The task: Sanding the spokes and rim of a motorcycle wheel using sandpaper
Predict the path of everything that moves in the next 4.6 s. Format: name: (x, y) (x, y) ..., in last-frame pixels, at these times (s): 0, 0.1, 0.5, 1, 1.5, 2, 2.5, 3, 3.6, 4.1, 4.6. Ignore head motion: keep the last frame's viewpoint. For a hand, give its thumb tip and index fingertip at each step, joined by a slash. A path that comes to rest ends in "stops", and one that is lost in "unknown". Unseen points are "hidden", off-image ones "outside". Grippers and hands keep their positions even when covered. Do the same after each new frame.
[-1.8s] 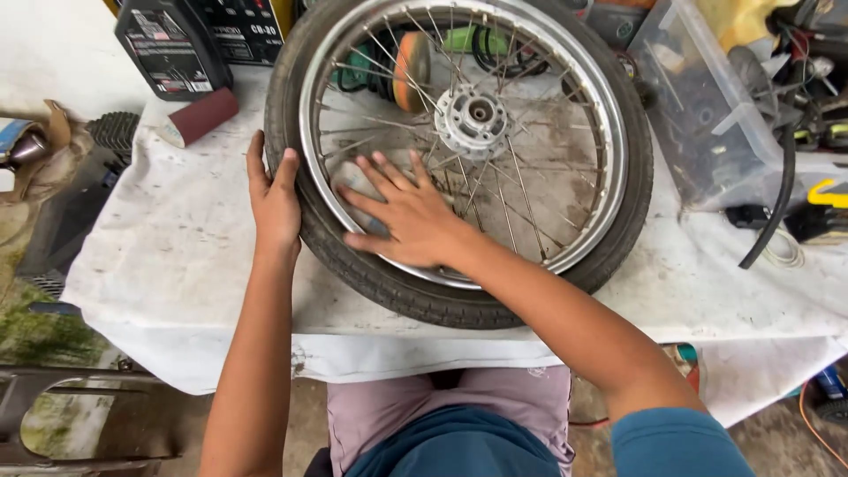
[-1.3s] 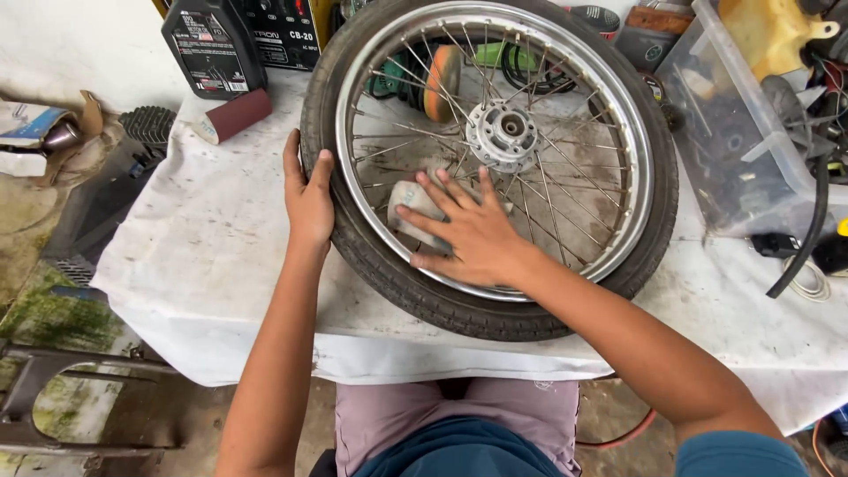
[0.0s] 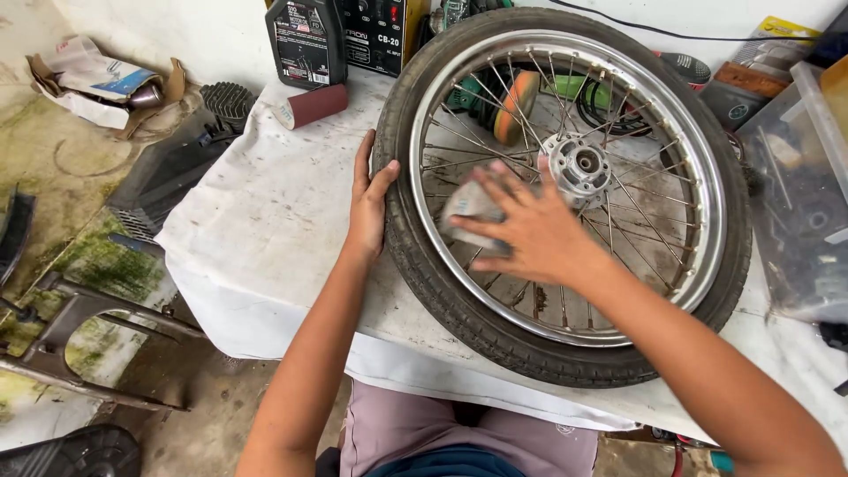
sandpaper sheet: (482, 215) (479, 214) (489, 207) (505, 222) (549, 211) (507, 235) (502, 243) (520, 242) (518, 245) (547, 257) (590, 214)
right hand: (466, 275)/(453, 224) (458, 269)/(443, 224) (432, 255)/(432, 202) (468, 258)/(450, 227) (488, 246)/(495, 201) (466, 270)/(454, 245) (455, 286)/(451, 249) (442, 290)/(462, 234) (432, 269)/(463, 234) (475, 300)/(494, 248) (581, 251)/(546, 205)

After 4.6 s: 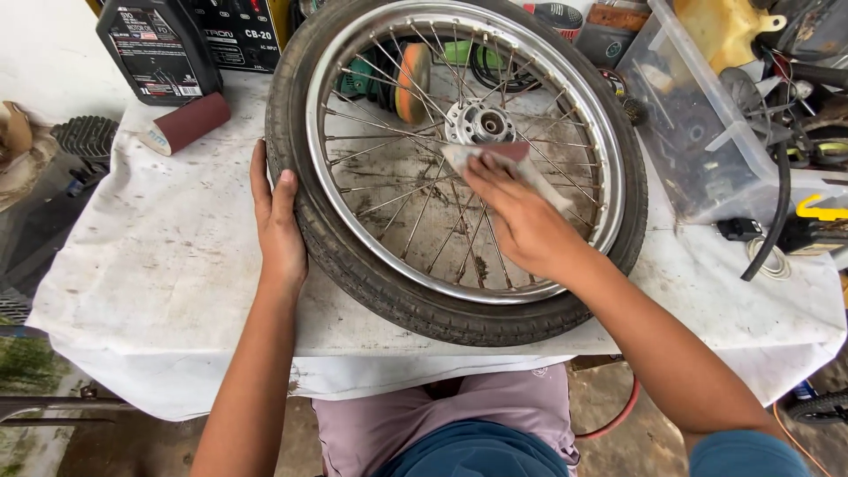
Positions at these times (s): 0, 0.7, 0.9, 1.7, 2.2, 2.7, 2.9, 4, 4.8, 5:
sandpaper sheet: (504, 172) (414, 188) (432, 227) (408, 198) (450, 176) (465, 175) (466, 178) (468, 183) (465, 187) (463, 180)
right hand: (505, 211)/(461, 173) (377, 230)/(380, 192) (427, 280)/(409, 223) (389, 268)/(397, 189) (385, 203)/(436, 171) (381, 212)/(435, 170) (383, 197)/(434, 152) (381, 210)/(440, 165) (378, 239)/(427, 173) (385, 210)/(430, 161)

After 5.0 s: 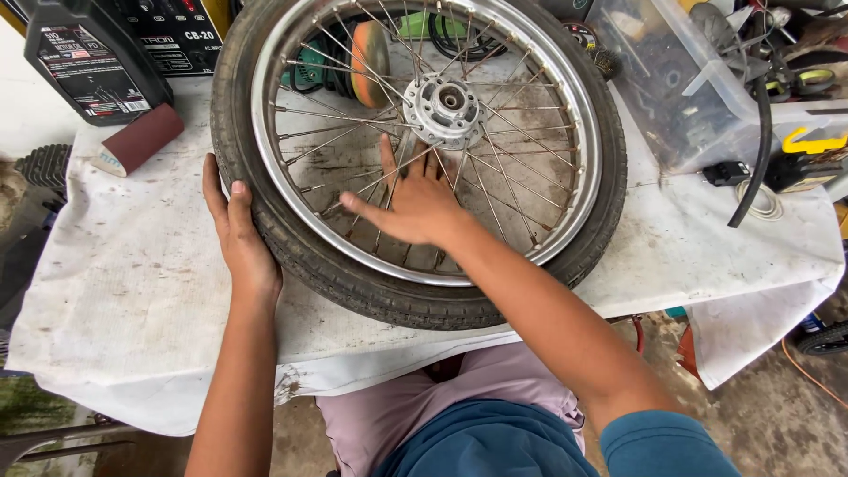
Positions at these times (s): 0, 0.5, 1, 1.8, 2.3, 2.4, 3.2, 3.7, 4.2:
sandpaper sheet: (424, 162) (422, 162) (430, 174) (443, 177) (446, 178) (446, 182) (448, 177) (437, 201) (431, 135)
right hand: (344, 204)/(389, 146) (340, 228)/(379, 148) (346, 243)/(380, 163) (343, 190)/(408, 169) (342, 198)/(395, 140) (336, 218)/(392, 153) (346, 180)/(399, 133) (379, 237)/(392, 221) (445, 183)/(411, 164)

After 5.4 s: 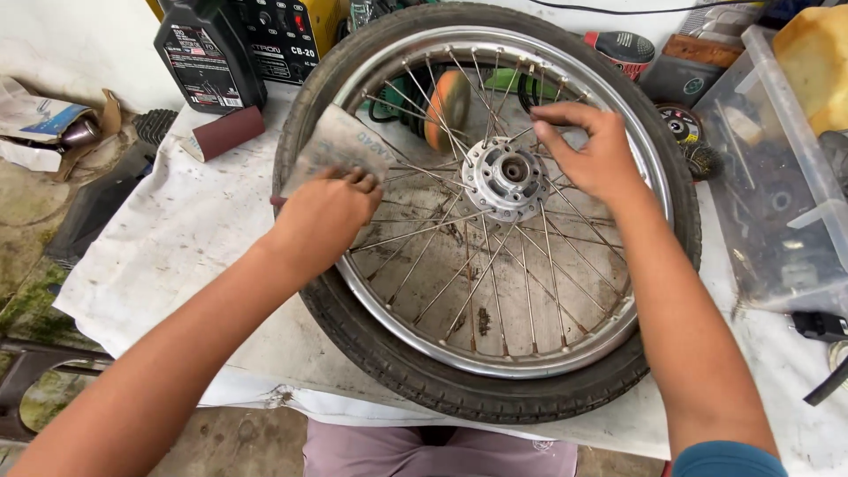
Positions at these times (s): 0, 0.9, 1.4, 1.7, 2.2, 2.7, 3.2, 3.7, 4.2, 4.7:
sandpaper sheet: (339, 156) (368, 172) (360, 163) (367, 164) (371, 182) (375, 187) (373, 185) (375, 185) (375, 186) (435, 125)
left hand: (366, 210)/(377, 200) (400, 207)/(410, 179) (370, 207)/(382, 200) (379, 199)/(374, 201) (410, 218)/(406, 185) (421, 217)/(418, 189) (409, 208)/(416, 181) (420, 199)/(413, 181) (411, 214)/(411, 192) (432, 148)/(467, 120)
right hand: (537, 129)/(530, 114) (549, 149)/(537, 146) (548, 156)/(536, 149) (549, 157)/(539, 151) (550, 153)/(539, 149) (551, 152)/(541, 148) (553, 156)/(543, 153) (548, 156)/(536, 152) (548, 151)/(534, 152) (537, 154)/(537, 88)

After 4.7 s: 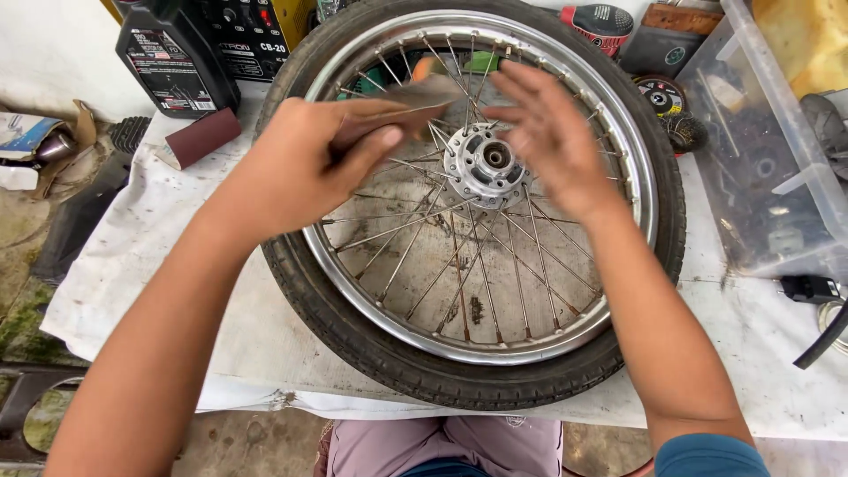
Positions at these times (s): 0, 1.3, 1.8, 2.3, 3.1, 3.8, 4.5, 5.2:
spoked motorcycle wheel: (477, 180) (441, 169) (444, 165) (432, 151) (435, 152) (457, 167) (464, 160) (464, 160)
sandpaper sheet: (400, 113) (344, 135) (350, 132) (397, 137) (423, 121) (422, 132) (415, 152) (398, 150)
left hand: (399, 137)/(433, 105) (265, 112)/(275, 80) (259, 115)/(274, 86) (252, 104)/(264, 75) (256, 109)/(267, 79) (400, 171)/(370, 172) (383, 170)/(377, 172) (377, 188)/(383, 176)
right hand: (509, 135)/(505, 67) (362, 166)/(336, 170) (367, 176)/(332, 150) (419, 176)/(383, 162) (434, 183)/(405, 155) (436, 178)/(409, 146) (393, 150)/(375, 131) (420, 132)/(401, 129)

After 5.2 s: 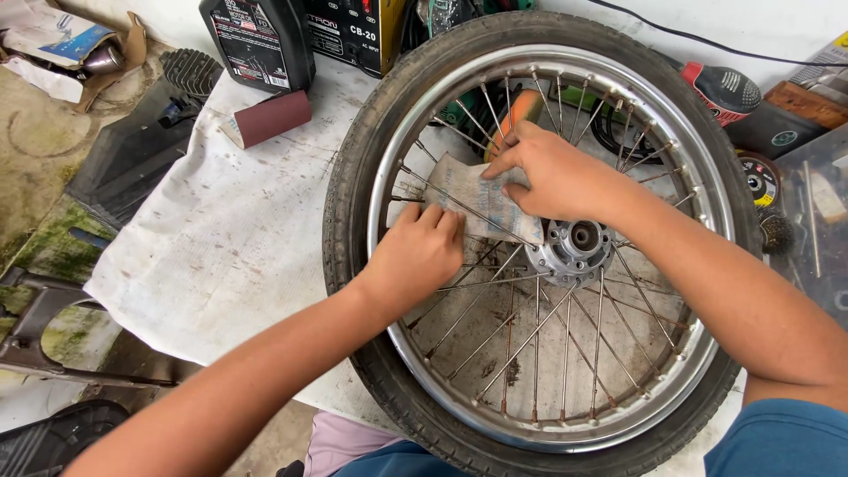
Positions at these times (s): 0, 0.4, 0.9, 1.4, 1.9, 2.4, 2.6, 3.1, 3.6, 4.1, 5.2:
sandpaper sheet: (480, 201) (479, 199) (463, 214) (469, 206) (649, 25) (528, 176) (501, 223) (493, 163) (481, 172) (479, 168) (465, 211)
left hand: (448, 236)/(457, 225) (454, 245)/(458, 229) (418, 253)/(422, 249) (440, 251)/(442, 247) (423, 179)/(424, 145) (350, 124)/(367, 132) (346, 135)/(359, 164) (354, 123)/(376, 156) (353, 122)/(375, 158) (355, 117)/(375, 156) (348, 122)/(375, 162)
right hand: (509, 190)/(488, 178) (519, 190)/(509, 185) (491, 203)/(477, 204) (506, 205)/(496, 207) outside (549, 203)/(560, 175) (513, 231)/(515, 209) (537, 152)/(519, 138) (466, 192)/(464, 146) (493, 161)/(470, 164) (457, 243)/(436, 176)

